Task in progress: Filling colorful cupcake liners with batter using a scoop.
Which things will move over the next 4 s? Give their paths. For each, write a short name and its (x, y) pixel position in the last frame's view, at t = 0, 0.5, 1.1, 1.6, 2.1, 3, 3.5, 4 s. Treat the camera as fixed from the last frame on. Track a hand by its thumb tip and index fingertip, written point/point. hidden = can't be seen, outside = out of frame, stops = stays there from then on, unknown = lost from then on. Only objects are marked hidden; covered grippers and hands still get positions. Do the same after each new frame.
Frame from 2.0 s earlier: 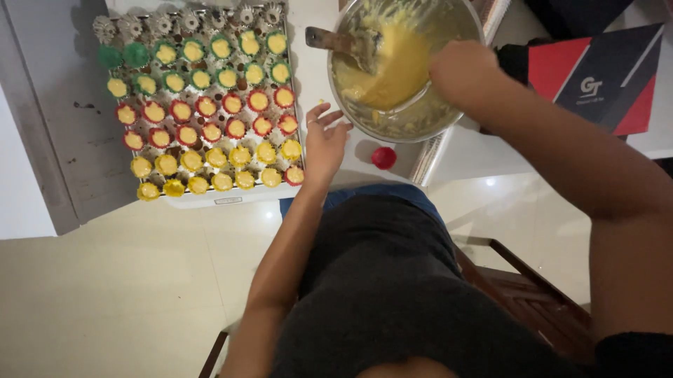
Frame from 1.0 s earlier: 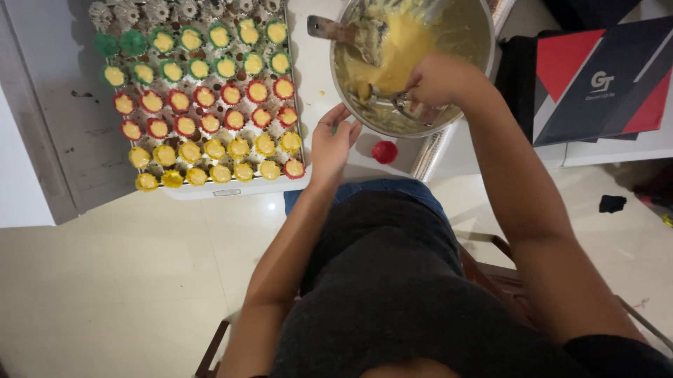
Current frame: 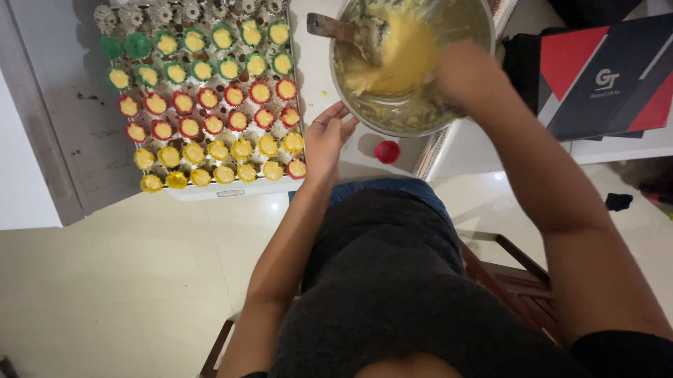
metal batter scoop: (440, 92) (398, 100) (435, 89) (400, 101) (434, 104) (443, 154) (451, 145) (393, 147)
left hand: (337, 119)/(343, 104) (334, 114)/(339, 101) (332, 118)/(338, 102) (337, 120)/(341, 104) (340, 128)/(345, 110) (312, 126)/(323, 109) (304, 143)/(316, 130) (218, 168)/(231, 154)
right hand: (464, 94)/(460, 82) (422, 99)/(414, 88) (452, 85)/(452, 83) (423, 105)/(420, 98) (466, 126)/(463, 112) (450, 190)/(453, 174) (452, 186)/(445, 160) (422, 161)/(390, 161)

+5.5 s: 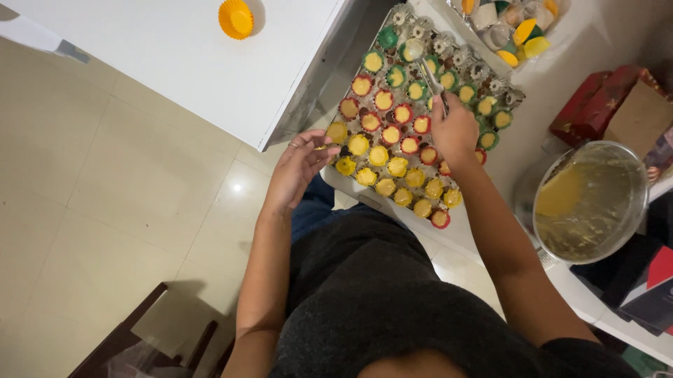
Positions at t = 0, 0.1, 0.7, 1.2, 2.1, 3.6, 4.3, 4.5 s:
metal batter scoop: (431, 80) (431, 79) (433, 73) (432, 76) (435, 74) (562, 213) (556, 223) (550, 221)
left hand: (310, 142)/(323, 133) (310, 141)/(323, 132) (307, 140)/(320, 131) (307, 140)/(320, 131) (309, 141)/(322, 133) (510, 205)/(505, 182) (520, 205)/(505, 186) (522, 206)/(507, 187)
right hand: (437, 98)/(445, 95) (436, 98)/(445, 94) (442, 92)/(443, 95) (436, 92)/(440, 97) (440, 95)/(445, 100) (554, 222)/(553, 224) (556, 211)/(549, 222) (546, 212)/(542, 223)

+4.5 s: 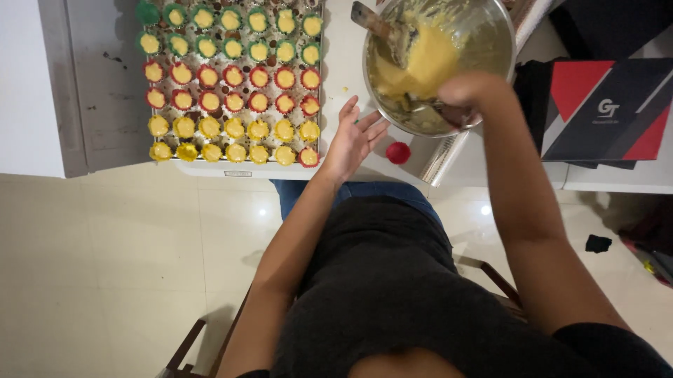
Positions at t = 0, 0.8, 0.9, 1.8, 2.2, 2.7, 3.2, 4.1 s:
metal batter scoop: (442, 106) (477, 104) (470, 111) (446, 125) (388, 142) (215, 43) (211, 43) (203, 53)
left hand: (352, 109)/(355, 96) (329, 110)/(330, 97) (333, 111)/(332, 97) (305, 115)/(311, 101) (231, 129)/(245, 111) (133, 171)/(148, 151) (115, 171)/(129, 152) (123, 162)/(134, 144)
right hand: (432, 99)/(436, 113) (475, 101)/(482, 124) (458, 105)/(467, 121) (492, 128)/(464, 142) (415, 144)/(387, 168) (227, 58)/(244, 60) (221, 59)/(245, 62) (209, 65)/(237, 68)

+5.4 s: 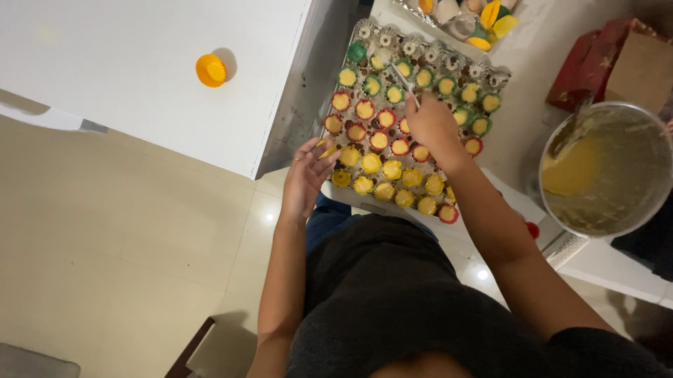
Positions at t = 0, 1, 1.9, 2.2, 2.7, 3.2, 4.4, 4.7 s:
metal batter scoop: (403, 82) (401, 94) (612, 193) (592, 182) (583, 184) (574, 187) (567, 188) (590, 201)
left hand: (308, 153)/(317, 139) (321, 157)/(334, 140) (489, 190)/(493, 171) (502, 188)/(496, 153) (499, 179)/(480, 155) (505, 181)/(493, 166) (507, 189)/(506, 173) (506, 188)/(509, 174)
right hand: (409, 95)/(418, 107) (415, 100)/(392, 113) (618, 210)/(623, 208) (605, 199)/(611, 195) (589, 184)/(592, 176) (579, 185)/(575, 191) (590, 182)/(569, 186) (631, 209)/(603, 215)

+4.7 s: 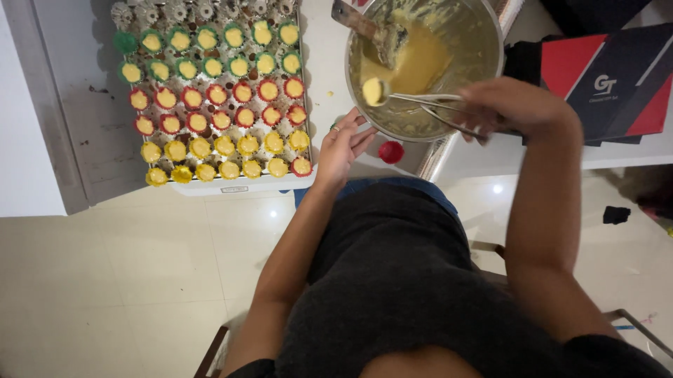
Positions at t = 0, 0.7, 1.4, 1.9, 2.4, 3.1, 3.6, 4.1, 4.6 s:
metal batter scoop: (427, 103) (444, 148) (469, 135) (244, 94) (162, 67) (162, 67) (157, 62) (152, 60) (157, 65)
left hand: (351, 126)/(357, 109) (330, 117)/(339, 103) (284, 119)/(293, 107) (189, 174)/(195, 163) (130, 223)/(133, 210) (118, 216)/(119, 203) stops
right hand: (462, 94)/(453, 111) (473, 159)/(451, 158) (485, 157)/(460, 149) (264, 91)/(260, 108) (174, 75)/(197, 77) (173, 75)/(199, 75) (169, 74)/(194, 73) (165, 73)/(188, 70) (172, 78)/(192, 74)

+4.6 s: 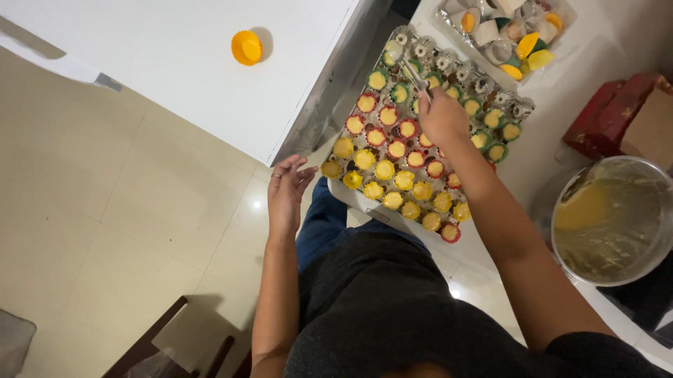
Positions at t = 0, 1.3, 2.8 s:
metal batter scoop: (412, 73) (470, 122) (592, 244)
left hand: (292, 170)/(297, 159) (387, 182)/(398, 176) (550, 251)/(556, 246)
right hand: (422, 94)/(431, 98) (487, 129)/(447, 131) (604, 249)/(596, 257)

